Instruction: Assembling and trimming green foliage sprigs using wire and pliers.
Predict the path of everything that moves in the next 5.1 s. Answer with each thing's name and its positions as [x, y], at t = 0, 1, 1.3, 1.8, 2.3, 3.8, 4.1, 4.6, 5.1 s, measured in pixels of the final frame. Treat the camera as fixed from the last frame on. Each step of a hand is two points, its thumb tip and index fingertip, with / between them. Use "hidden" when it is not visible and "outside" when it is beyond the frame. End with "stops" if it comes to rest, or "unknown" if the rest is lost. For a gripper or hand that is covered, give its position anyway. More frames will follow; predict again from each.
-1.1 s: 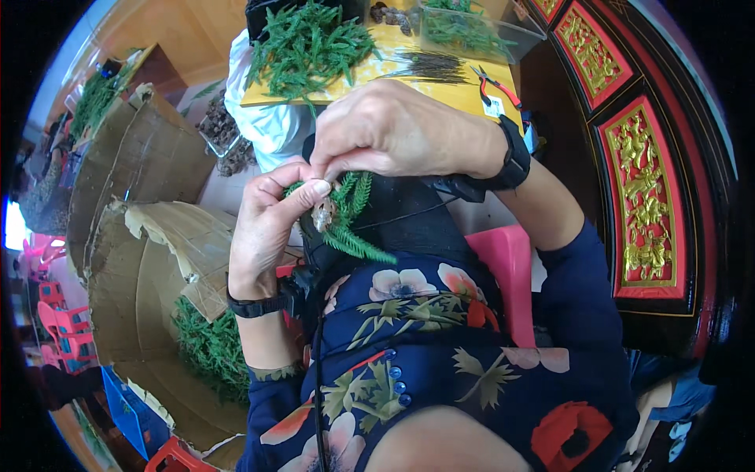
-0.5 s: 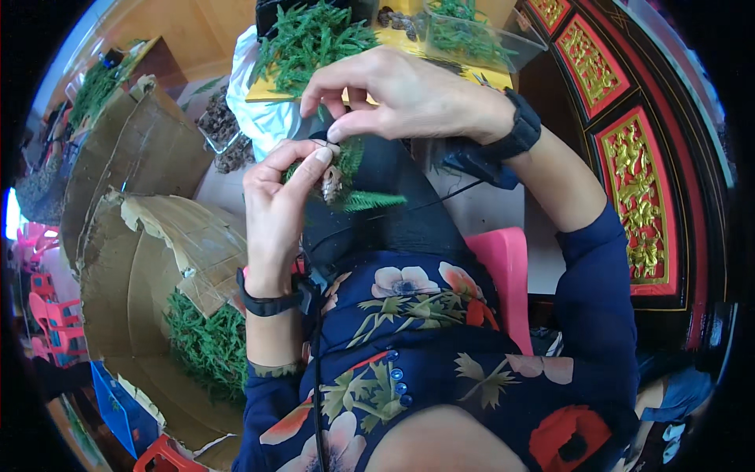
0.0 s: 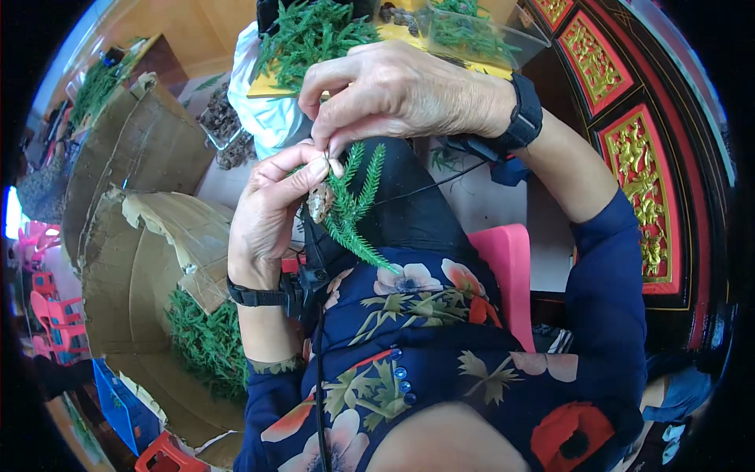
green foliage sprig with pine cone and wire: [343, 203] [345, 182] [346, 182] [333, 213] [330, 163] [307, 172] [327, 170] [332, 191] [339, 205]
red-handled needle-nose pliers: [493, 84] [493, 84] [493, 84] [493, 84] [493, 84] [486, 91] [459, 78] [361, 119] [361, 125]
left hand: [323, 160]/[334, 167] [332, 150]/[331, 152] [326, 148]/[333, 150] [306, 174]/[313, 179] [315, 149]/[316, 148] [277, 142]/[284, 131] [297, 143]/[304, 133] [307, 153]/[320, 147] [312, 159]/[326, 151]
right hand: [342, 152]/[322, 137] [349, 141]/[348, 127] [346, 128]/[333, 112] [338, 161]/[335, 149] [384, 77]/[393, 83] [481, 103]/[498, 101] [452, 92]/[454, 80] [397, 131]/[374, 103] [396, 131]/[371, 106]

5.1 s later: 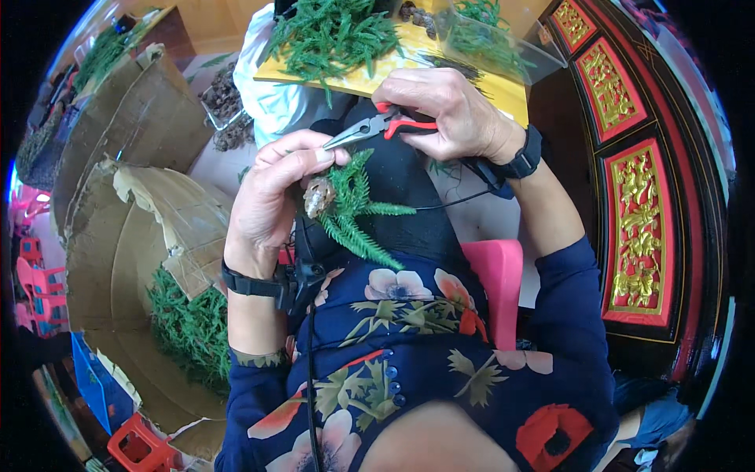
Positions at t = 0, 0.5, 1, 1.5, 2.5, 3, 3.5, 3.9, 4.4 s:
green foliage sprig with pine cone and wire: [342, 203] [329, 160] [325, 161] [329, 190] [321, 159] [314, 160] [317, 154] [310, 154] [311, 150]
red-handled needle-nose pliers: [380, 124] [379, 123] [376, 129] [372, 126] [360, 131] [355, 128] [346, 107] [327, 102] [347, 109]
left hand: [319, 152]/[335, 145] [326, 137]/[330, 132] [315, 131]/[317, 122] [309, 138]/[322, 132] [298, 126]/[303, 116] [294, 125]/[300, 117] [291, 126]/[299, 116] [280, 123]/[289, 116] [282, 126]/[285, 108]
right hand: [408, 133]/[386, 104] [401, 145]/[402, 125] [391, 154]/[396, 138] [392, 146]/[385, 119] [363, 160]/[375, 147] [359, 154]/[371, 139] [366, 122]/[377, 107] [370, 96]/[372, 82] [375, 142]/[364, 124]

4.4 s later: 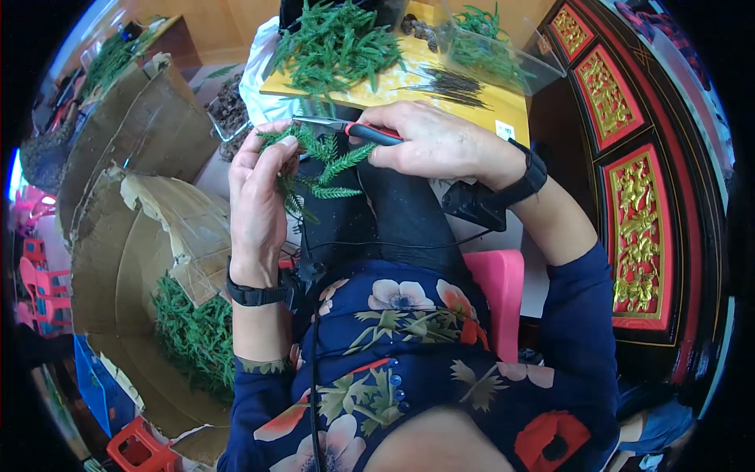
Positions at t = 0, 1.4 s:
left hand: [288, 142]/[291, 124] [303, 151]/[298, 134]
right hand: [378, 157]/[367, 139] [379, 163]/[379, 151]

